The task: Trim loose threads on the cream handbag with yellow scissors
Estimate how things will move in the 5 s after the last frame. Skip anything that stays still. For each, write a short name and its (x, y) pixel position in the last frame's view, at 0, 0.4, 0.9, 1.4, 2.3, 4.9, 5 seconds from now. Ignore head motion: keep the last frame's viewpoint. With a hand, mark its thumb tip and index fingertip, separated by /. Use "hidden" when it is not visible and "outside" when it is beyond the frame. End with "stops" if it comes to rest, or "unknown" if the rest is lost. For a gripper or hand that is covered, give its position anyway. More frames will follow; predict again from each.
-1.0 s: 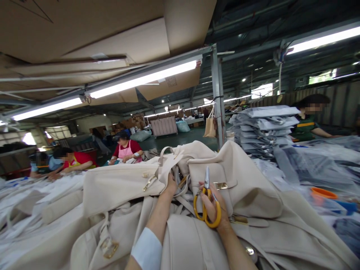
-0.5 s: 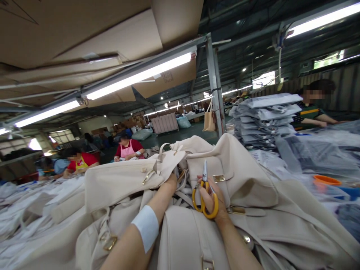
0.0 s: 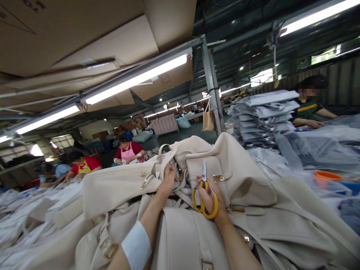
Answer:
cream handbag with gold clasp: (127, 187) (112, 200) (110, 197) (112, 194) (116, 190) hidden hidden
left hand: (176, 166)/(176, 169) (169, 178)/(165, 177) (166, 190)/(167, 184) unknown

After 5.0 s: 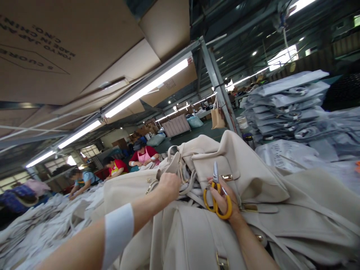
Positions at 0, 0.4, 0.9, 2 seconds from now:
cream handbag with gold clasp: hidden (127, 186) (140, 187) hidden

